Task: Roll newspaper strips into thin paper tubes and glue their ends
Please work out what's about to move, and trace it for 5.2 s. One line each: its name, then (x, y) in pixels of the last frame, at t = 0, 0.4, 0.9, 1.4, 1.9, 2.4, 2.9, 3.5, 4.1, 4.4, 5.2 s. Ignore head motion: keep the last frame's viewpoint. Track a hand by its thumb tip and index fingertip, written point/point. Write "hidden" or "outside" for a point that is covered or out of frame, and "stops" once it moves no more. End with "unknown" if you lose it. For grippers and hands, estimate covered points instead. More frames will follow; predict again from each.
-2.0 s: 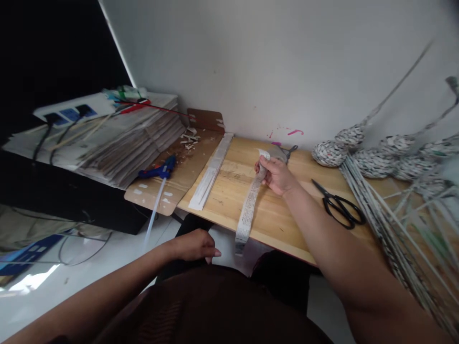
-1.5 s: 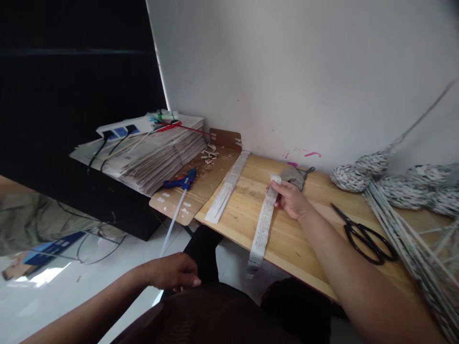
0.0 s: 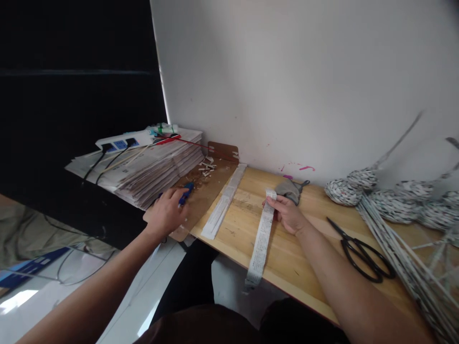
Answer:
newspaper strip: (262, 239) (274, 239) (268, 236) (274, 226) (267, 232) (265, 229) (267, 222) (265, 229) (262, 228) stops
left hand: (187, 204)/(189, 192) (266, 203)/(270, 198) (295, 189)/(299, 188) (276, 187)/(275, 190) (243, 214)/(234, 217) (261, 200)/(266, 204) (273, 182)/(273, 184) (279, 195)/(282, 197) (278, 195)/(281, 197) (277, 191)/(278, 196) (278, 191)/(277, 198)
right hand: (266, 198)/(265, 203) (280, 217)/(270, 223) (270, 226)/(263, 232) (280, 204)/(272, 209) (271, 206)/(266, 211) (266, 200)/(261, 207) (281, 189)/(279, 194) (283, 187)/(282, 196) (283, 186)/(278, 196) (279, 190)/(274, 194) (277, 192)/(272, 193)

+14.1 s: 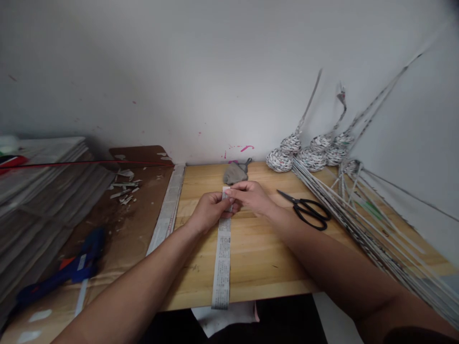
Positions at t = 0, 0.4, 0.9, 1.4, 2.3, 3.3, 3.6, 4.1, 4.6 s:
left hand: (238, 198)/(238, 204) (240, 201)/(240, 206) (240, 199)/(241, 204) (242, 201)/(244, 207) (243, 203)/(245, 209) (245, 206)/(248, 212) stops
right hand: (225, 192)/(227, 195) (225, 192)/(232, 195) (226, 190)/(228, 195) (226, 191)/(232, 195) (228, 193)/(233, 196) (231, 185)/(238, 191) stops

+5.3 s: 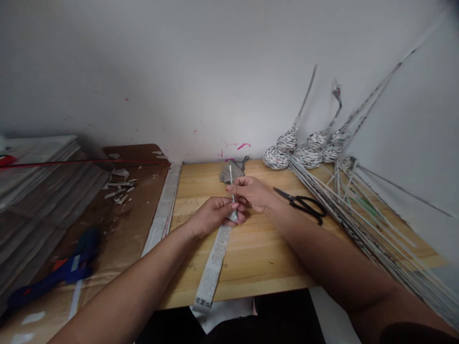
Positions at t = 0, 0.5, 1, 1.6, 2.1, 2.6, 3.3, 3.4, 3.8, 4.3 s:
newspaper strip: (222, 238) (219, 235) (217, 235) (218, 232) (218, 231) (219, 231) (224, 231) stops
right hand: (226, 187)/(234, 191) (226, 189)/(229, 194) (227, 188)/(234, 192) (228, 185)/(228, 190) (229, 183)/(234, 189) (229, 185)/(230, 190) (240, 178)/(239, 179) (238, 177)/(238, 173) (234, 174)/(229, 178) (227, 185)/(229, 189)

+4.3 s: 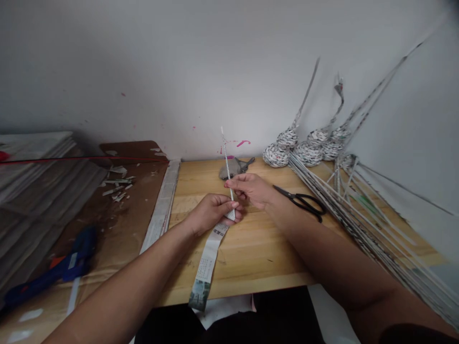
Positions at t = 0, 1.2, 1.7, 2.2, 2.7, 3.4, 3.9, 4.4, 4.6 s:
left hand: (241, 202)/(243, 211) (239, 203)/(237, 204) (237, 199)/(239, 201) (238, 201)/(239, 203) (239, 205)/(241, 205) (238, 201)/(236, 203) (236, 197)/(237, 202) (239, 202)/(238, 205) (240, 203)/(240, 207)
right hand: (226, 183)/(228, 187) (230, 182)/(227, 190) (231, 182)/(228, 191) (228, 185)/(227, 195) (229, 187)/(225, 197) (227, 184)/(224, 194) (230, 181)/(223, 186) (230, 178)/(229, 181) (230, 178)/(233, 182)

